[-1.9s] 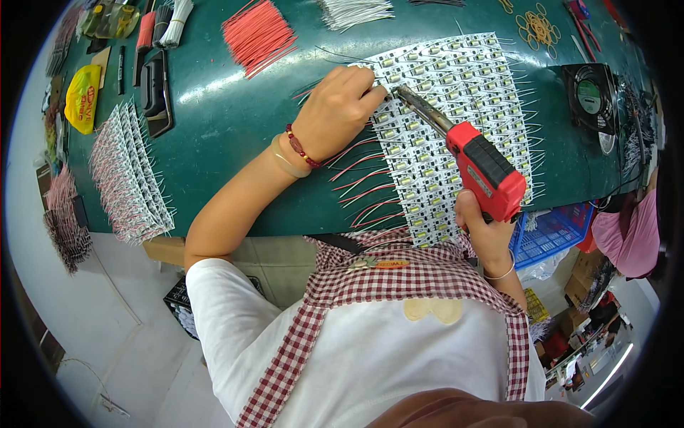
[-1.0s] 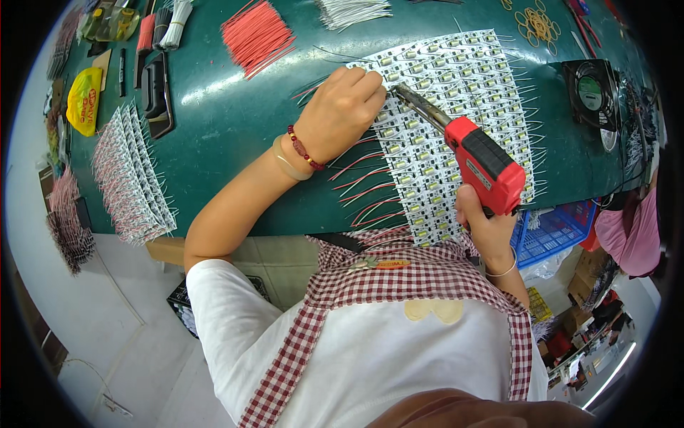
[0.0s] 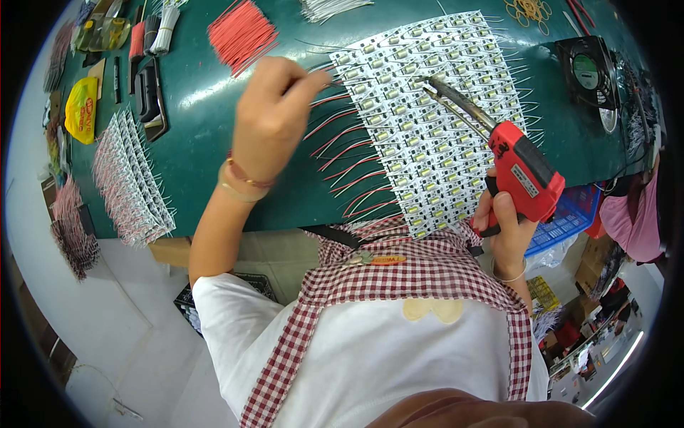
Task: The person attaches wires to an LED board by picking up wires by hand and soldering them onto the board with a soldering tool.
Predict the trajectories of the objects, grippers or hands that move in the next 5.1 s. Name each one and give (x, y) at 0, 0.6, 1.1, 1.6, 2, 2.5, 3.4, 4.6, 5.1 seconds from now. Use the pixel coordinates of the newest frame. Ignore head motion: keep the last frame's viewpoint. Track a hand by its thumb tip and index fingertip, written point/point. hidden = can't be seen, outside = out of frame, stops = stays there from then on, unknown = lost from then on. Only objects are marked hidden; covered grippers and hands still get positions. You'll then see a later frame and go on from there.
red soldering gun: (519, 164) (479, 162) (487, 166) (494, 188) (483, 187) (486, 190) (489, 192) (484, 208) (481, 205)
small bunch of black wires: (330, 75) (380, 95) (380, 97) (385, 112) (386, 111) (385, 109) (385, 110) (393, 125) (393, 123)
left hand: (311, 95)/(319, 79) (358, 102)/(374, 93) (358, 103)/(374, 94) (365, 118)/(381, 108) (362, 119)/(381, 108) (366, 120)/(383, 109) (366, 121)/(382, 110) (371, 134)/(388, 124) (372, 136)/(387, 124)
right hand: (497, 191)/(490, 169) (455, 195)/(462, 185) (458, 199)/(464, 188) (470, 217)/(469, 188) (460, 214)/(461, 194) (463, 214)/(462, 208) (464, 218)/(460, 212) (456, 227)/(455, 223) (450, 227)/(451, 222)

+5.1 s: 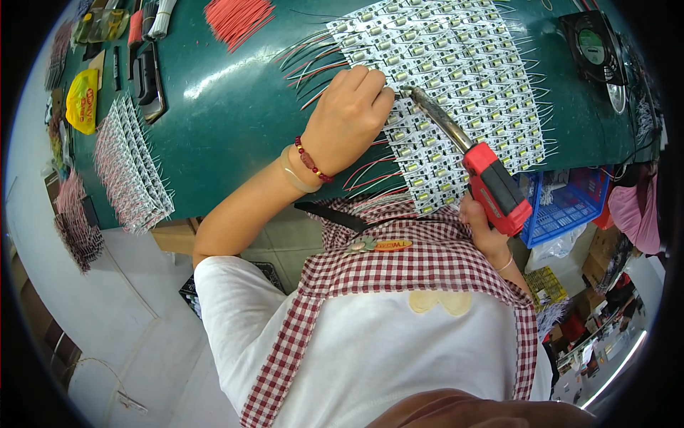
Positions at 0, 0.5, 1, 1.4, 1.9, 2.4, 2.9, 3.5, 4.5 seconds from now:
red soldering gun: (491, 182) (502, 185) (494, 192) (492, 197) (500, 201) (494, 209) (495, 212) (492, 210) (497, 218)
small bunch of black wires: (395, 92) (395, 93) (401, 109) (401, 109) (402, 108) (406, 123) (406, 123) (407, 122) (413, 137)
left hand: (374, 105)/(390, 93) (373, 100)/(386, 87) (382, 117)/(397, 109) (382, 117)/(397, 109) (382, 111)/(393, 106) (388, 128)/(402, 123) (388, 128)/(400, 124) (388, 127)/(400, 124) (393, 141)/(408, 139)
right hand: (458, 205)/(459, 200) (477, 207)/(479, 177) (469, 215)/(465, 211) (462, 217)/(461, 211) (471, 219)/(471, 205) (466, 230)/(467, 220) (469, 230)/(469, 217) (467, 228)/(468, 217) (470, 238)/(470, 229)

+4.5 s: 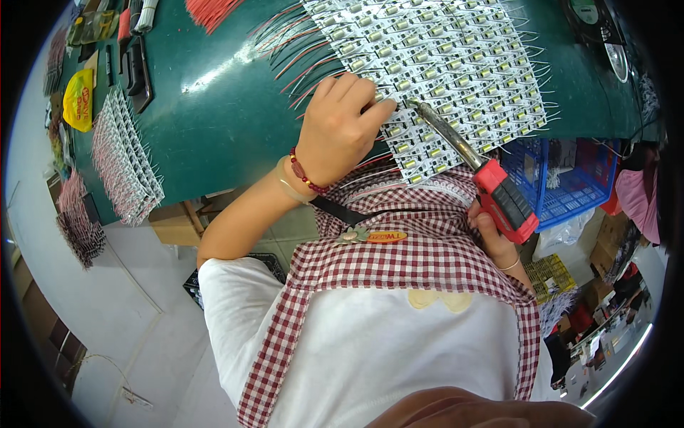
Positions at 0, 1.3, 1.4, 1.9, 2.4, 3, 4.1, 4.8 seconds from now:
red soldering gun: (499, 195) (499, 206) (499, 207) (499, 208) (501, 206) (494, 204) (646, 145) (519, 211)
small bunch of black wires: (398, 104) (404, 117) (405, 118) (404, 117) (404, 114) (404, 115) (396, 126) (411, 134)
left hand: (377, 110)/(392, 105) (385, 123)/(398, 119) (387, 124)/(400, 119) (389, 122)/(400, 119) (388, 123)/(401, 117) (387, 123)/(402, 117) (387, 129)/(391, 126) (395, 140)/(405, 136)
right hand: (471, 216)/(470, 207) (474, 225)/(474, 220) (473, 226)/(474, 220) (471, 230)/(474, 219) (472, 229)/(472, 218) (469, 224)/(471, 213) (635, 135)/(630, 129) (502, 233)/(498, 209)

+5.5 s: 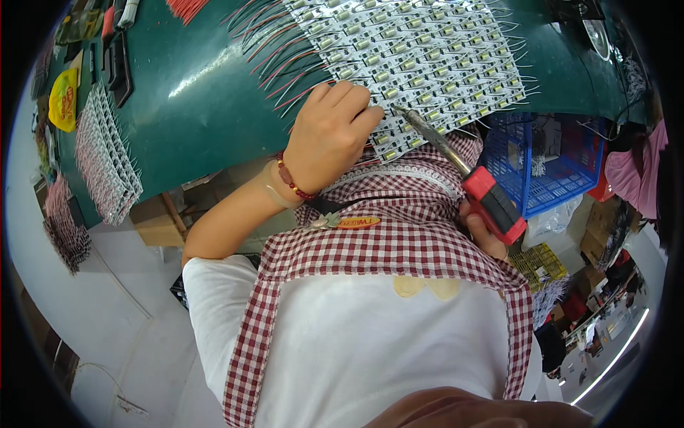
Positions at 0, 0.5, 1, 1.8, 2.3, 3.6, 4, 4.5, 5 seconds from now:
red soldering gun: (488, 199) (490, 199) (494, 198) (505, 186) (514, 189) (499, 207) (532, 192) (557, 131) (562, 116)
white LED board panel: (404, 45) (404, 45) (404, 45) (404, 45) (404, 45) (404, 45) (404, 45) (401, 41) (408, 27)
left hand: (366, 120)/(377, 114) (368, 121)/(378, 114) (366, 120)/(379, 113) (366, 119)/(379, 112) (365, 114)/(372, 108) (378, 119)/(380, 117) (374, 123)/(375, 120) (385, 156)/(392, 143) (401, 59)/(405, 28)
right hand: (461, 214)/(466, 205) (460, 222)/(464, 209) (463, 222)/(466, 210) (481, 212)/(474, 192) (501, 219)/(485, 183) (473, 230)/(466, 217) (508, 215)/(497, 181) (547, 146)/(527, 118) (553, 130)/(535, 110)

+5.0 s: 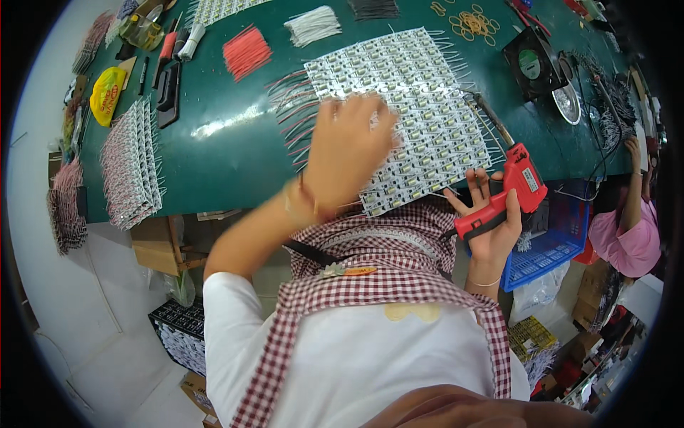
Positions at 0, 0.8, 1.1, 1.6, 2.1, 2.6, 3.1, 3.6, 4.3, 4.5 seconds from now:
red soldering gun: (522, 179) (541, 176) (544, 181) (511, 227) (475, 262) (471, 267) (476, 269) (531, 213) (526, 181) (524, 178)
left hand: (390, 144)/(394, 119) (380, 14)/(383, 12) (383, 10)/(383, 10) (376, 200)/(379, 194) (376, 207)/(377, 202) (375, 207)/(377, 203) (375, 209)/(376, 206) (356, 210)/(372, 202) (321, 34)/(318, 33) (321, 36)/(320, 33)
right hand: (514, 192)/(498, 178) (533, 192)/(518, 175) (535, 194)/(521, 176) (506, 243)/(489, 226) (455, 281)/(454, 268) (445, 284)/(449, 276) (451, 287)/(452, 274) (522, 229)/(502, 208) (518, 196)/(501, 182) (516, 190)/(500, 178)

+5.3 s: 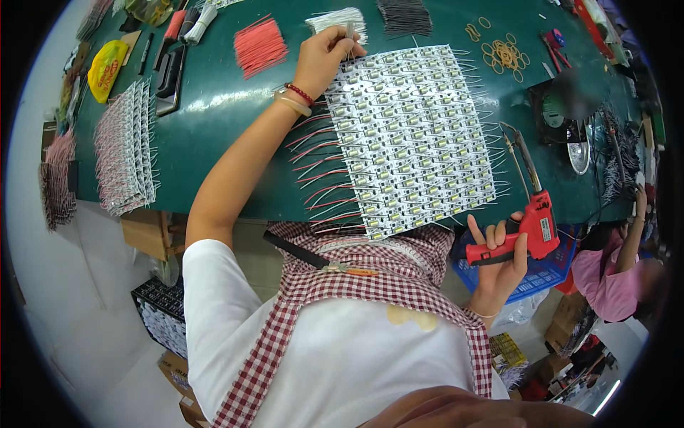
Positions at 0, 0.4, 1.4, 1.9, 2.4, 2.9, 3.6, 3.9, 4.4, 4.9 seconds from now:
red soldering gun: (539, 223) (543, 214) (445, 174) (510, 170) (453, 109) (426, 102) (427, 105) (447, 99) (444, 109) (440, 124)
small bunch of white wires: (349, 39) (366, 62) (409, 193) (367, 105) (337, 73) (338, 70) (341, 69) (341, 67) (342, 79) (343, 80)
left hand: (350, 40)/(356, 40) (360, 57)/(364, 64) (410, 197)/(407, 199) (360, 110)/(363, 106) (319, 80)/(336, 73) (325, 80)/(340, 72) (327, 79)/(339, 72) (326, 77)/(338, 72) (327, 89)/(342, 83) (329, 91)/(343, 86)
right hand: (525, 233)/(516, 213) (527, 227)/(521, 201) (421, 201)/(450, 173) (473, 187)/(476, 167) (434, 135)/(435, 149) (407, 128)/(414, 139) (406, 131)/(415, 138) (428, 125)/(428, 135) (426, 134)/(426, 139) (421, 148)/(422, 148)

